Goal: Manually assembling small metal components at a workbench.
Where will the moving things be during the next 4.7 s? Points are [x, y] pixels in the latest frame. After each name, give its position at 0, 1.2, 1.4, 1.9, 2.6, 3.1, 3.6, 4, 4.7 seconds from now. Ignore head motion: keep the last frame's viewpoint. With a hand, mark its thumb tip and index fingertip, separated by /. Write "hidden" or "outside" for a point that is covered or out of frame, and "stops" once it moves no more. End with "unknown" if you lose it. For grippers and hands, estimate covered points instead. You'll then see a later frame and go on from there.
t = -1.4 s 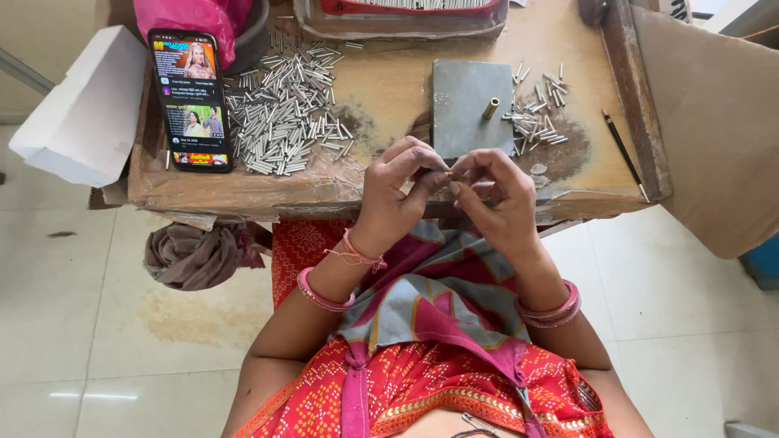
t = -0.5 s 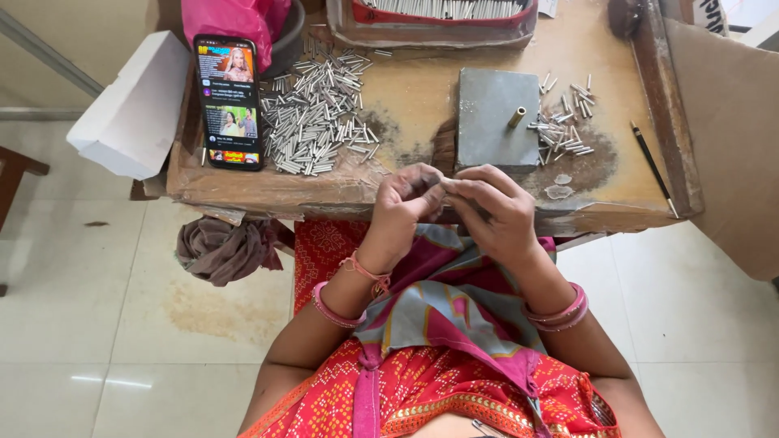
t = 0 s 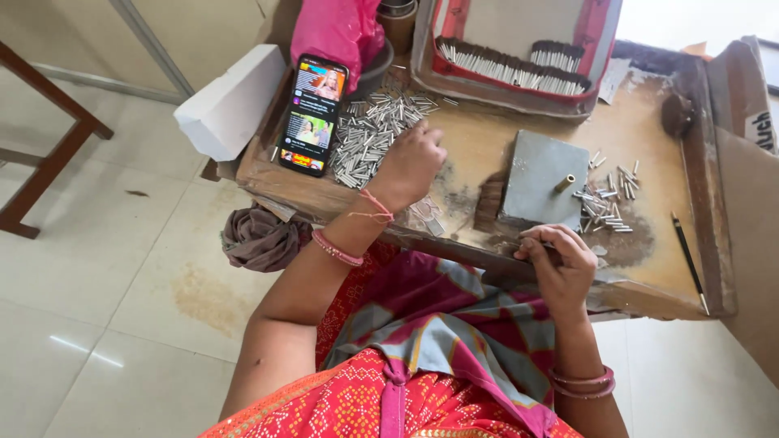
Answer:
small tuft of brown bristles: [521, 241] [515, 243] [513, 236] [528, 255] hidden hidden hidden hidden hidden
left hand: [424, 160]/[431, 161] [446, 212]/[464, 201] [478, 218]/[482, 208] [516, 256]/[528, 246] [521, 264]/[514, 256] [522, 267]/[514, 262] [522, 266]/[515, 259] [525, 267]/[519, 263] [524, 265]/[511, 269]
right hand: [530, 238]/[529, 235] [524, 238]/[524, 236] [527, 235]/[527, 233] [542, 255]/[535, 255] [552, 272]/[552, 265] [540, 269]/[542, 266] [541, 270]/[546, 255] [540, 270]/[544, 259] [532, 269]/[537, 271]

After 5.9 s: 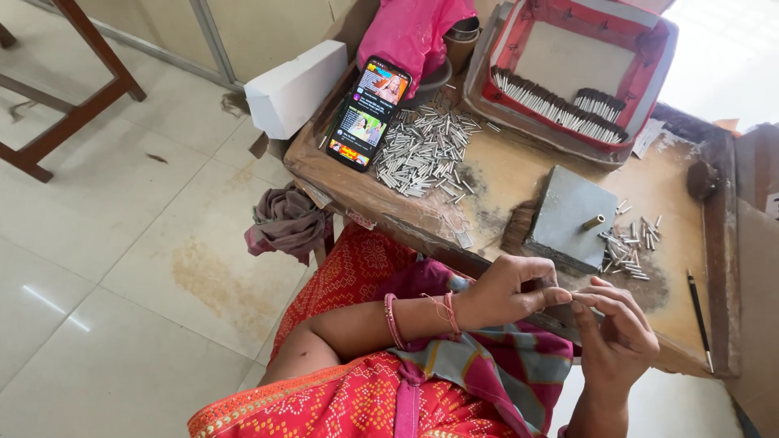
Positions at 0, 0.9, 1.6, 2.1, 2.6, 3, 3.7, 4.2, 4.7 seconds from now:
left hand: [567, 299]/[548, 295] outside [538, 292]/[553, 290] [537, 180]/[553, 184] [528, 217]/[532, 211] [523, 230]/[523, 221] [548, 264]/[552, 259] [514, 244]/[514, 237] [491, 211]/[506, 202]
right hand: [572, 301]/[579, 298] [640, 245]/[654, 238] [537, 247]/[544, 232] [544, 238]/[546, 229] [535, 231]/[539, 218] [539, 230]/[546, 224] [540, 289]/[540, 281] [554, 275]/[557, 270] [558, 271]/[564, 271]

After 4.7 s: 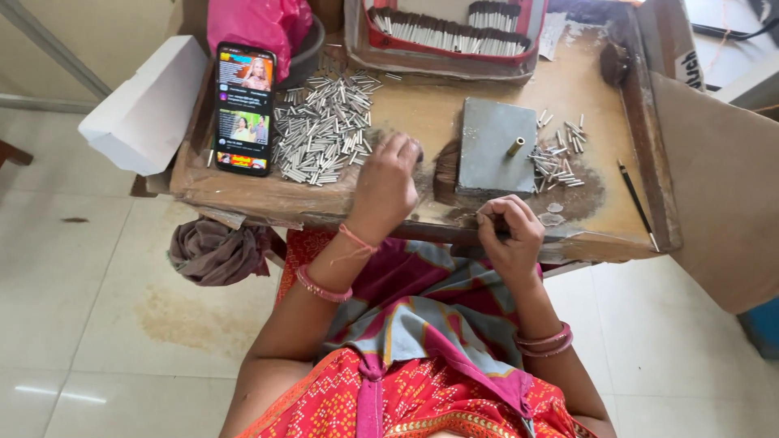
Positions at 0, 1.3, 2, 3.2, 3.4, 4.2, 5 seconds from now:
small silver metal tube: hidden [497, 236] [497, 237] [499, 233] [505, 238] [445, 191] [476, 213]
left hand: [404, 169]/[416, 155] [493, 241]/[482, 236] [491, 241]/[480, 236] [495, 241]/[492, 234] [497, 241]/[490, 236] [441, 200]/[434, 197] [476, 214]/[465, 216]
right hand: [484, 211]/[489, 209] [518, 238]/[516, 234] [513, 241]/[514, 238] [511, 242]/[510, 227] [513, 242]/[515, 228] [472, 199]/[470, 189] [485, 216]/[488, 209]

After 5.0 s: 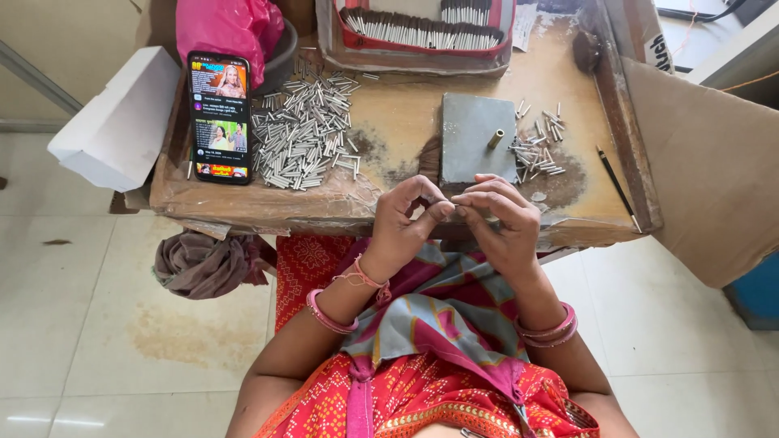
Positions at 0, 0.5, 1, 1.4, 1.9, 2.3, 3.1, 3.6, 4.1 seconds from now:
small silver metal tube: [452, 203] [462, 179] hidden hidden hidden hidden hidden hidden hidden
left hand: [452, 204]/[442, 206] [460, 180]/[450, 185] [437, 139]/[430, 131] [415, 108]/[432, 117] [421, 159]/[422, 147] [421, 168]/[419, 158] [409, 168]/[414, 135] [455, 219]/[462, 211] [456, 222]/[455, 221]
right hand: [460, 205]/[462, 198] [473, 183]/[475, 175] [437, 190]/[442, 174] [438, 175]/[435, 165] [435, 164]/[433, 153] [438, 159]/[441, 152] [442, 222]/[443, 216] [471, 217]/[465, 216] [467, 226]/[470, 215]

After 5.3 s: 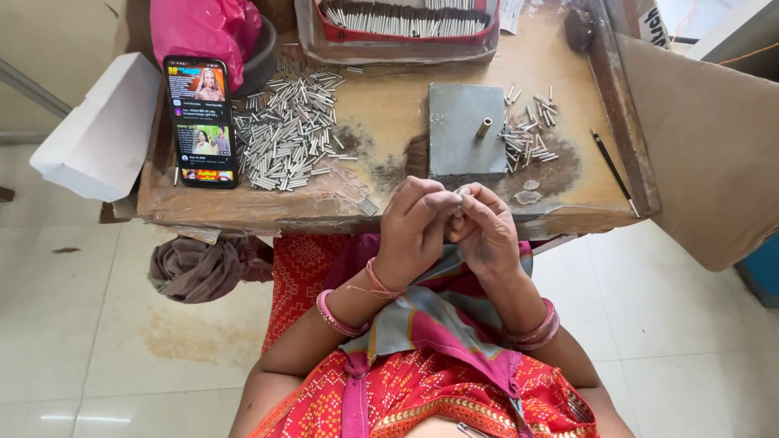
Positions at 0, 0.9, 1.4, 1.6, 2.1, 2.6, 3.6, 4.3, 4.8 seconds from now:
left hand: [448, 205]/[451, 194] [456, 222]/[444, 217] [458, 224]/[443, 220] [458, 222]/[447, 217] [465, 221]/[458, 219] [467, 218]/[457, 221] [415, 186]/[402, 138] [412, 167]/[409, 156] [440, 194]/[444, 177]
right hand: [472, 195]/[465, 196] [483, 216]/[480, 213] [475, 222]/[474, 214] [473, 222]/[476, 200] [480, 223]/[480, 212] [479, 220]/[484, 211] [444, 168]/[441, 160] [421, 161]/[423, 152] [458, 182]/[455, 185]

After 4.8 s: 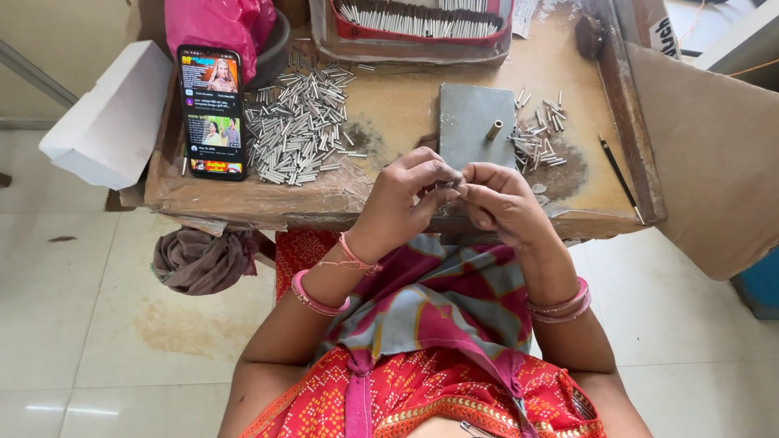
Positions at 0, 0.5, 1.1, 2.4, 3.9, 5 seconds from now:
left hand: [450, 195]/[455, 178] [452, 196]/[450, 199] [377, 164]/[387, 151] [470, 223]/[459, 218] [473, 222]/[468, 219] [413, 178]/[421, 160]
right hand: [467, 184]/[463, 187] [466, 204]/[466, 189] [461, 205]/[463, 202] [498, 222]/[499, 219] [492, 225]/[492, 208] [437, 177]/[436, 166]

